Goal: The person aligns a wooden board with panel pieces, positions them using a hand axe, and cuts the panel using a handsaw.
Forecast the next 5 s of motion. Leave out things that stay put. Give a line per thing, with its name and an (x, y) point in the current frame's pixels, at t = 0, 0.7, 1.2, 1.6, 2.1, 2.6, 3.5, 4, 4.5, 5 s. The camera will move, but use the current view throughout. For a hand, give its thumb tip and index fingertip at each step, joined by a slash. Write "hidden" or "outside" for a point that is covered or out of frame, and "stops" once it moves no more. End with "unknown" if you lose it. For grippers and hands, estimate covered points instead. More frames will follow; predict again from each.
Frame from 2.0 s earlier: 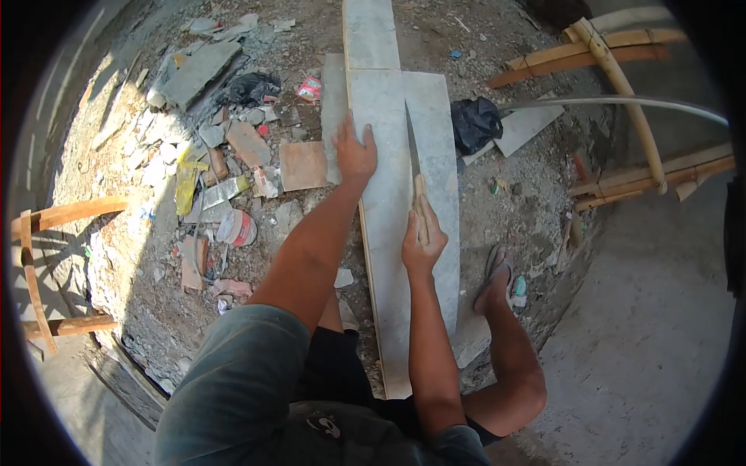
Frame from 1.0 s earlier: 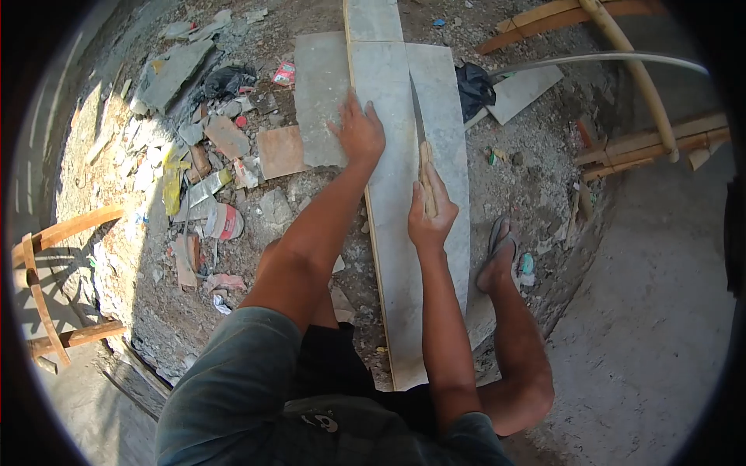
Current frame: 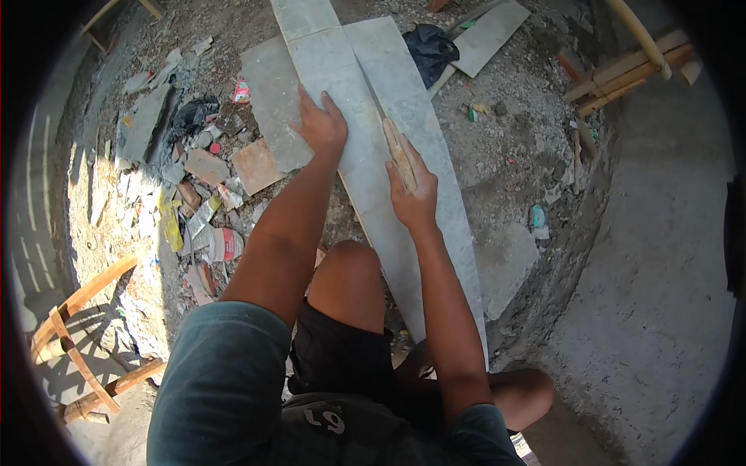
handsaw with wooden handle: (387, 126) (420, 155) (430, 170) (398, 111) (383, 92) (382, 90) (430, 183) (387, 104) (413, 152) (425, 174)
right hand: (390, 164)/(403, 136) (442, 195)/(445, 171) (451, 209)/(452, 183) (412, 148)/(415, 124) (400, 119)/(402, 97) (400, 123)/(402, 100) (452, 221)/(452, 196) (386, 121)/(393, 129) (428, 192)/(433, 205) (438, 218)/(447, 229)

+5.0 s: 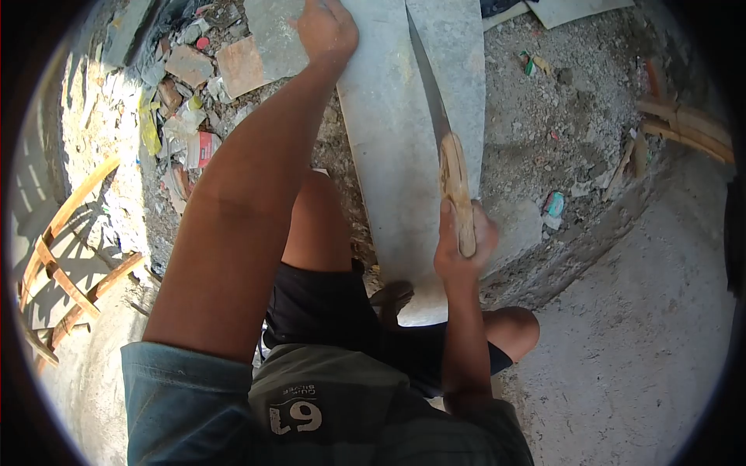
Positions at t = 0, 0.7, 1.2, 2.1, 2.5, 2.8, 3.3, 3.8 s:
handsaw with wooden handle: (445, 134) (431, 82) (431, 93) (427, 78) (429, 116) (446, 212) (445, 219) (447, 226)
long wooden board faced with grey panels: (408, 56) (409, 66) (410, 71) (409, 74) (407, 77) (409, 77) (409, 79) (410, 85)
right hand: (441, 201)/(448, 216) (426, 147)/(436, 166) (428, 157)/(436, 173) (421, 125)/(430, 144) (423, 185)/(432, 203) (440, 278)/(446, 282) (441, 286)/(446, 289) (439, 284)/(445, 283)

